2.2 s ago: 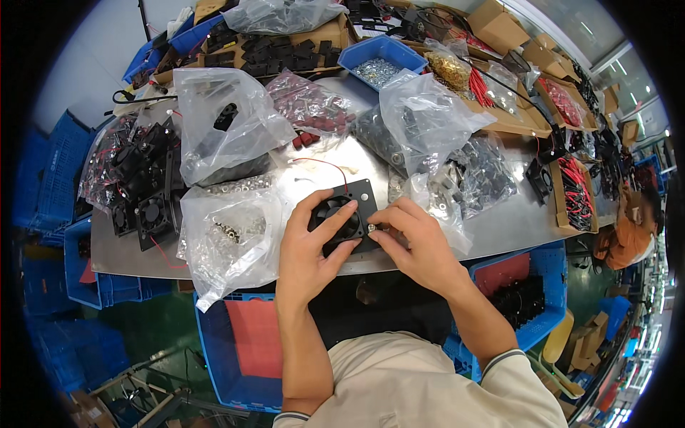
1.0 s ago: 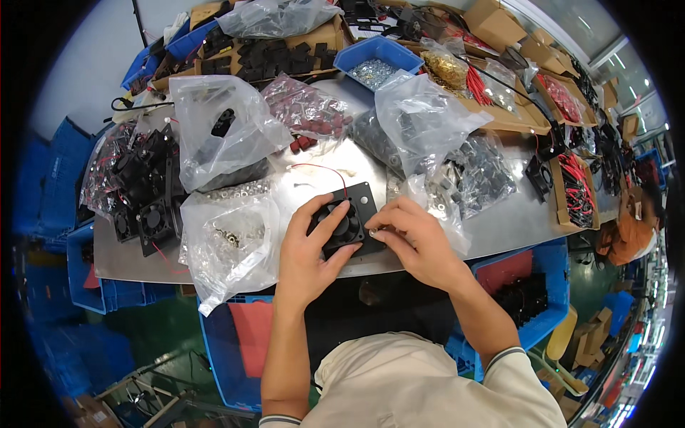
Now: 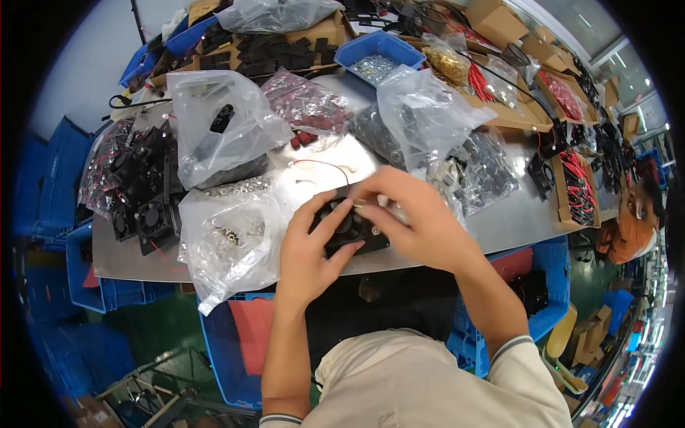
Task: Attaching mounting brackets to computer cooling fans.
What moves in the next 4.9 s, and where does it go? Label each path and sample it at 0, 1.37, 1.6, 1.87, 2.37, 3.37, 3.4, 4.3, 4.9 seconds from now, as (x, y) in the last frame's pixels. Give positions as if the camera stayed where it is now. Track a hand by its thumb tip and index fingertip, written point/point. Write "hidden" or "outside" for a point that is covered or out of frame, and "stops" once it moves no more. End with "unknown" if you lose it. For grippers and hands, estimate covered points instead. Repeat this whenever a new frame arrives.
small silver nut: (358, 203) (376, 230) (375, 230) (374, 230) (375, 231) (388, 238) (395, 242) hidden hidden
right hand: (361, 216)/(354, 200) (380, 238)/(378, 225) (377, 239)/(380, 225) (375, 239)/(386, 225) (377, 241)/(371, 218) (415, 238)/(413, 237) (415, 238)/(413, 238) (313, 294)/(288, 307) (514, 197)/(508, 183)

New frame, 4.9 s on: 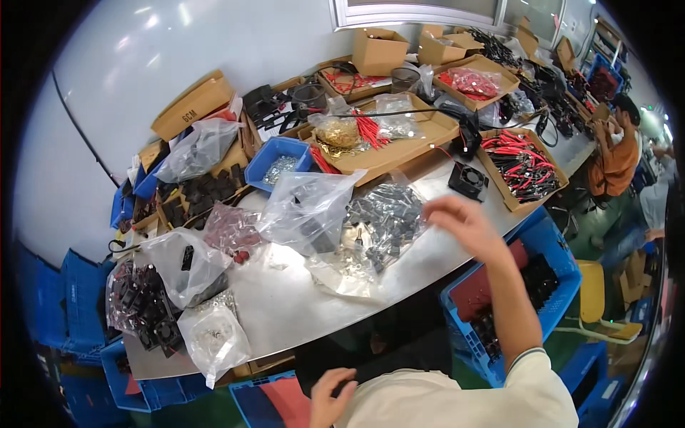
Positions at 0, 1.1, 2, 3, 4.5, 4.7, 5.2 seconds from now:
black cooling fan with bracket plate: (468, 181) (299, 315) (278, 299) stops
black binding post with metal stud: hidden hidden (340, 309) (363, 309) (347, 293) (345, 301) (340, 312)
small black plastic spacer: hidden hidden hidden hidden (306, 297) (305, 306) (317, 318)
left hand: (352, 384)/(350, 373) (280, 320)/(263, 299) (331, 315)/(328, 301) (343, 312)/(348, 298) (307, 305)/(298, 289) (306, 315)/(298, 302) (322, 328)/(307, 310)
right hand: (429, 228)/(422, 216) (372, 245)/(361, 236) (347, 316)/(336, 302) (364, 318)/(361, 304) (348, 307)/(340, 288) (347, 312)/(339, 295) (345, 322)/(334, 308)

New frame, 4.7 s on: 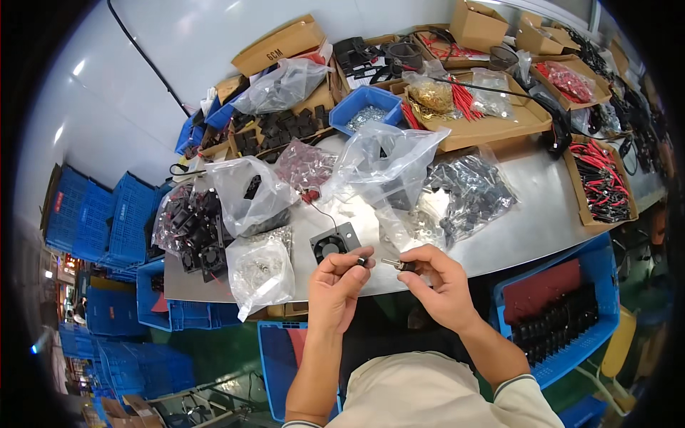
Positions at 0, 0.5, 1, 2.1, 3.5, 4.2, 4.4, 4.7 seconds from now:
black cooling fan with bracket plate: (335, 245) (335, 245) (335, 245) (341, 265) (338, 260) stops
black binding post with metal stud: (405, 265) (396, 276) (390, 287) (366, 272) (374, 265) stops
small black plastic spacer: (362, 261) (370, 276) (373, 285) hidden hidden hidden hidden hidden
left hand: (361, 271)/(356, 255) (373, 288)/(363, 266) (373, 296)/(368, 273) (348, 286)/(339, 246) (362, 276)/(357, 245) (357, 277)/(353, 244) stops
right hand: (403, 278)/(400, 258) (397, 288)/(391, 270) (397, 290)/(389, 276) (381, 277)/(376, 264) (258, 180)/(258, 175) (378, 255)/(372, 249) (374, 263)/(374, 257) (386, 249)/(385, 243)

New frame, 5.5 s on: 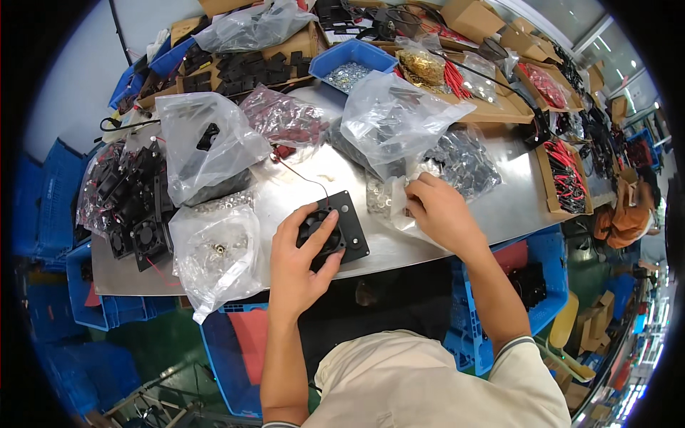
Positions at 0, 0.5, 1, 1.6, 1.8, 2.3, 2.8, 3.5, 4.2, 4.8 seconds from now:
black cooling fan with bracket plate: (332, 230) (334, 229) (333, 231) (331, 231) (331, 229) (316, 225) (312, 221) (314, 223) (311, 226) (301, 223)
black binding post with metal stud: (355, 241) (358, 240) (356, 241) (353, 241) (352, 240) (343, 240) (339, 236) (339, 238) (340, 240) (325, 239)
left hand: (338, 254)/(336, 215) (337, 254)/(337, 214) (334, 254)/(335, 215) (334, 254)/(333, 215) (333, 252)/(332, 213) (328, 254)/(326, 227) (317, 251)/(315, 228) (320, 252)/(314, 231) (320, 255)/(318, 234) (308, 254)/(304, 232)
right hand: (411, 205)/(410, 195) (421, 200)/(417, 191) (421, 204)/(417, 196) (416, 220)/(412, 205) (367, 257)/(365, 233) (348, 250)/(343, 231) (343, 248)/(340, 229) (343, 249)/(335, 227) (334, 265)/(328, 214) (331, 249)/(320, 231)

